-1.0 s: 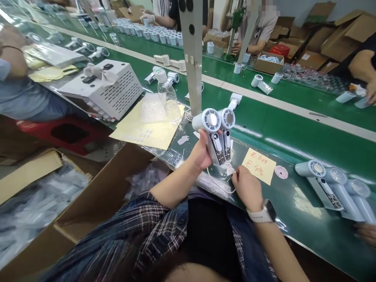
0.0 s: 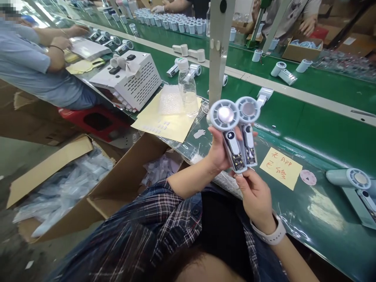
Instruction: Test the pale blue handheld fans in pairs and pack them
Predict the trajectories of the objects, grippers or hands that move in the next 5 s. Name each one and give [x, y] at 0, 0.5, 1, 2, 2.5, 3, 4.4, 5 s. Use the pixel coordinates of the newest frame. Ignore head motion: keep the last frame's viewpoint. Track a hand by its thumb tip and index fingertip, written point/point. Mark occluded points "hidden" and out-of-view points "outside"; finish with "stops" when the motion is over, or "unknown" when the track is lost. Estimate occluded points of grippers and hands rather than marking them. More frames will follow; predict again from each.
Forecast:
pale blue handheld fan: [228, 130] [234, 135] [248, 153] [258, 147] [259, 146] [254, 146] [268, 151] [270, 154]
pale blue handheld fan: [247, 126] [251, 132] [287, 159] [306, 165] [287, 159] [291, 167] [295, 166] [302, 170]
white charging cable: [236, 193] [233, 195] [223, 194] stops
left hand: [210, 122]/[237, 140] [217, 135]/[241, 149] [241, 163]/[248, 146] [264, 169]/[255, 154] [264, 169]/[257, 157] [259, 161]/[251, 154] [261, 154]/[255, 151] [281, 172]/[272, 164]
right hand: [237, 175]/[234, 182] [238, 173]/[234, 183] [255, 170]/[266, 152] [286, 177]/[284, 170] [274, 173]/[271, 167] [282, 176]/[275, 169] [305, 170]/[280, 160] [308, 171]/[288, 171]

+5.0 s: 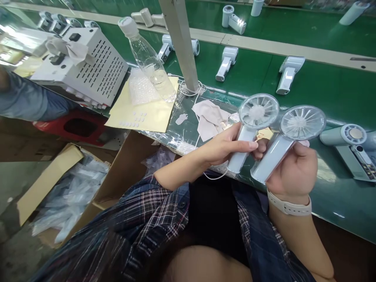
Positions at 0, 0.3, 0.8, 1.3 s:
pale blue handheld fan: [252, 126] [254, 124] [261, 129] [255, 146]
pale blue handheld fan: [289, 138] [297, 140] [292, 139] [300, 160]
left hand: [263, 145]/[257, 137] [249, 135]/[255, 127] [254, 148]/[256, 132] [255, 155]/[259, 141]
right hand: [296, 138]/[273, 142] [312, 143]/[289, 138] [288, 142]/[286, 138] [263, 163]/[292, 145]

